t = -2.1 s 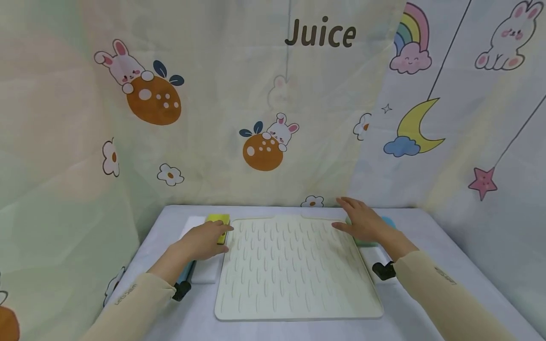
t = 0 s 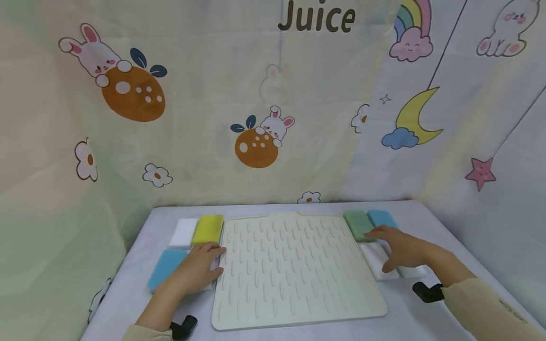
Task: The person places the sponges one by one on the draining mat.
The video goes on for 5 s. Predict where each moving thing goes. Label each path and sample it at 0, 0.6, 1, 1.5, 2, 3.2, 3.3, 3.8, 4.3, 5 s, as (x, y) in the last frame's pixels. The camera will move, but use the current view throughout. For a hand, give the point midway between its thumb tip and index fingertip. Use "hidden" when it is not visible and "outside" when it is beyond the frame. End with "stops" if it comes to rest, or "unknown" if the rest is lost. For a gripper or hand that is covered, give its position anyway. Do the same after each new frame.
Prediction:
white sponge: (379, 262) (379, 262) (377, 262) (377, 261) (377, 260) (362, 241) (359, 240) (352, 236) (345, 232) (338, 228)
right hand: (376, 256) (378, 262) (379, 264) (377, 264) (379, 264) (362, 243) (359, 241) (352, 236) (344, 232) (339, 228)

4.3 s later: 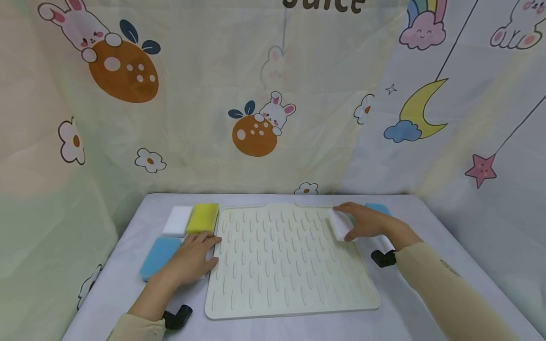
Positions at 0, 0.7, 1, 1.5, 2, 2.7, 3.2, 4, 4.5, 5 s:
white sponge: (342, 224) (335, 220) stops

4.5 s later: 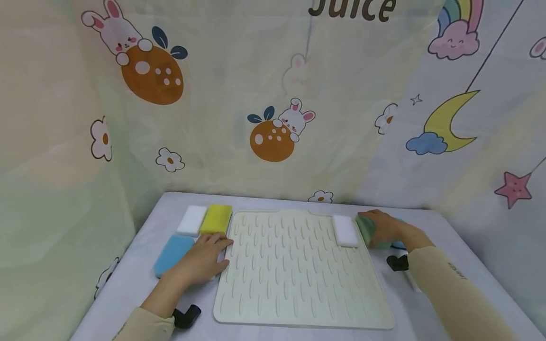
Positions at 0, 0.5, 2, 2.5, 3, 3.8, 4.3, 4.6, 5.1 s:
green sponge: (369, 230) (368, 226) (367, 233) (368, 235) (365, 233) (362, 231) (355, 229) (346, 228) (328, 230)
right hand: (367, 232) (366, 232) (366, 231) (367, 229) (366, 229) (366, 235) (367, 238) (365, 241) (360, 245)

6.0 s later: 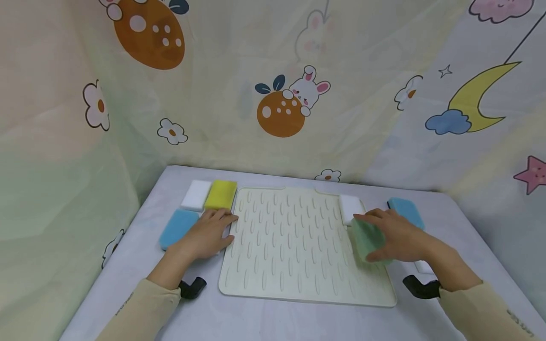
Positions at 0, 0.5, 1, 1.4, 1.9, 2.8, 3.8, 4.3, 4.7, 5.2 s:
green sponge: (369, 241) (366, 248) (362, 253) stops
right hand: (362, 238) (356, 246) (353, 252) (352, 252) (351, 252) (358, 248) (382, 237) (396, 239) (408, 244) (414, 248)

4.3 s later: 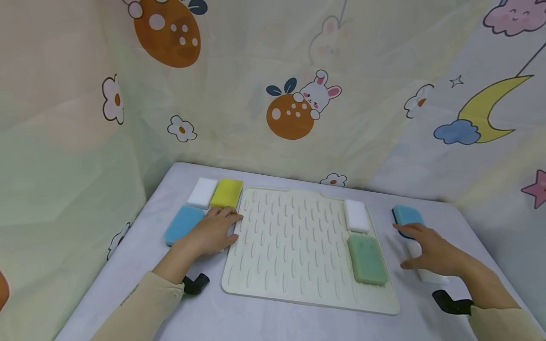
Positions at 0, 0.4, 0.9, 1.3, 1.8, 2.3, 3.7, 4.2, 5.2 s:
white sponge: (427, 264) (427, 264) (427, 264) (427, 258) (427, 259) (427, 259) (426, 256) (422, 251) (411, 240)
right hand: (400, 247) (412, 253) (418, 257) (418, 259) (421, 262) (419, 262) (413, 257) (406, 252) (389, 239)

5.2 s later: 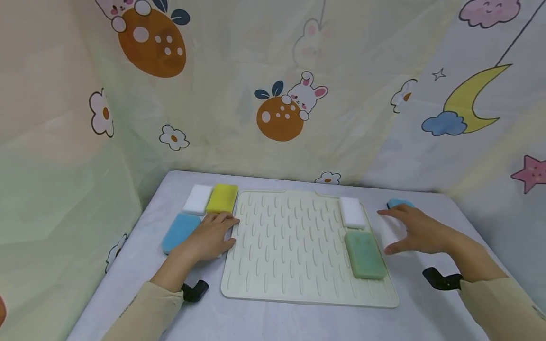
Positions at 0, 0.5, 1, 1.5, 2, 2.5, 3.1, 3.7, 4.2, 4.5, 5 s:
white sponge: (392, 232) (385, 231) (378, 228) (372, 225) (362, 220) (348, 217) (334, 212) (326, 210) stops
right hand: (384, 233) (375, 231) (369, 229) (362, 224) (352, 220) (337, 215) (324, 211) (316, 207) stops

